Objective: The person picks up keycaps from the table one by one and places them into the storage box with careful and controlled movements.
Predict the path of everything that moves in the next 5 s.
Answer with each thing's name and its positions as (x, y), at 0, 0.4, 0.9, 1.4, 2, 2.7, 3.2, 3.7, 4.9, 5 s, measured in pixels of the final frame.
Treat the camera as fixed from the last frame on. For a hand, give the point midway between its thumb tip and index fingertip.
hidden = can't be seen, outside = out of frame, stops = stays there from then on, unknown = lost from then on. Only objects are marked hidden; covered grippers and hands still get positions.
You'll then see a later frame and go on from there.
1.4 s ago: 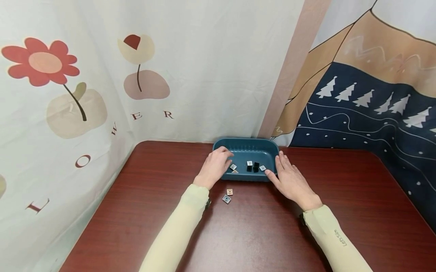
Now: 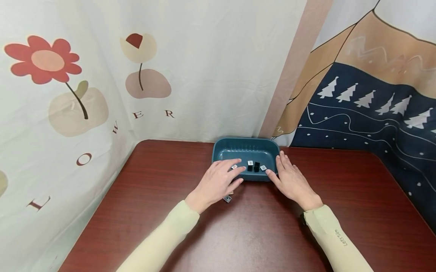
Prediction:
blue-gray keycap: (228, 199) hidden hidden hidden hidden hidden hidden hidden (228, 165) (230, 163)
left hand: (238, 175) (239, 189) (235, 199) (230, 198) (225, 201) (222, 203) (220, 202) (221, 195) (225, 170) (225, 168)

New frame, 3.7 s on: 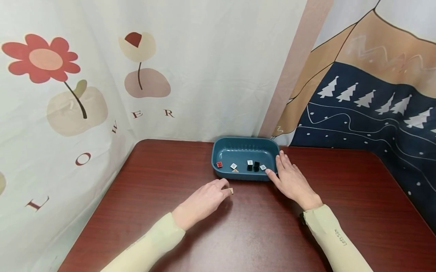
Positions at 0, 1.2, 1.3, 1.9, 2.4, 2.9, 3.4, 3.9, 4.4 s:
left hand: (221, 195) (225, 170) (225, 168) (225, 164) (226, 165) (227, 165) (230, 164) (235, 175) (235, 188)

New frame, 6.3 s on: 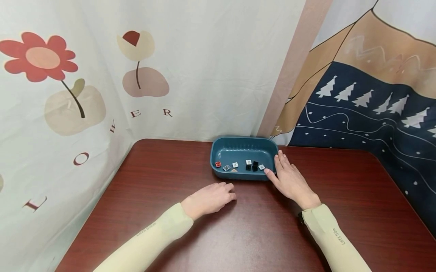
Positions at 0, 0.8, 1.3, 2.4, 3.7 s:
left hand: (223, 200) (221, 200) (223, 198) (235, 172) (237, 164)

